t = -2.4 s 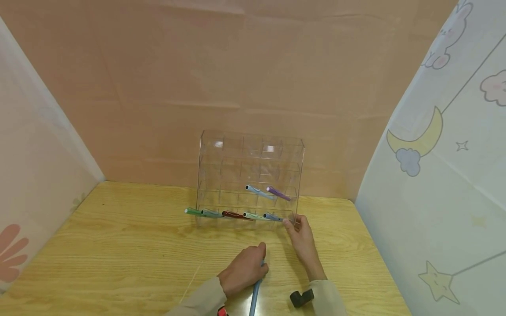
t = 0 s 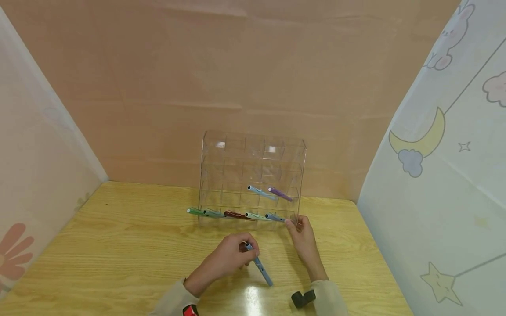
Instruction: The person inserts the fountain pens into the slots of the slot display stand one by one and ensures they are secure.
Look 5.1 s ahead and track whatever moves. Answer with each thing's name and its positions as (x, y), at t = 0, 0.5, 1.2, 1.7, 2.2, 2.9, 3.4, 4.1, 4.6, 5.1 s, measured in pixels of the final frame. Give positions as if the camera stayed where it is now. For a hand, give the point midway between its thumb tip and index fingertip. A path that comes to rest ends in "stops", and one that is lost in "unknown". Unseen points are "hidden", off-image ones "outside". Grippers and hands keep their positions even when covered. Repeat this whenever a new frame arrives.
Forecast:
blue fountain pen: (259, 264) (256, 256) (250, 243) (239, 230) (235, 217) (225, 197) (226, 188) (228, 186) (232, 186) (236, 188)
left hand: (262, 256) (258, 249) (254, 238) (244, 224) (229, 207) (218, 190) (218, 184) (220, 183) (226, 184) (231, 187)

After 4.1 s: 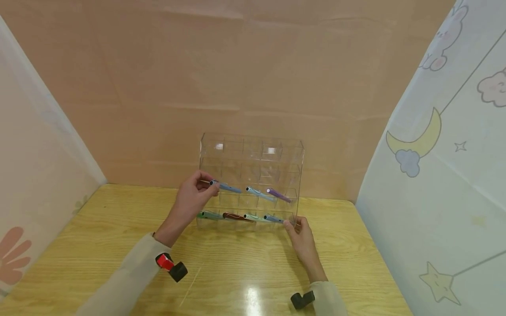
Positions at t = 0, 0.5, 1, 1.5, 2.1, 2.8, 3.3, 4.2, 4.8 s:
blue fountain pen: (226, 187) (231, 188) (234, 189) (239, 191) stops
left hand: (219, 185) (224, 185) (229, 188) (232, 189) (232, 190) (235, 191) (236, 191) (233, 189) (223, 187)

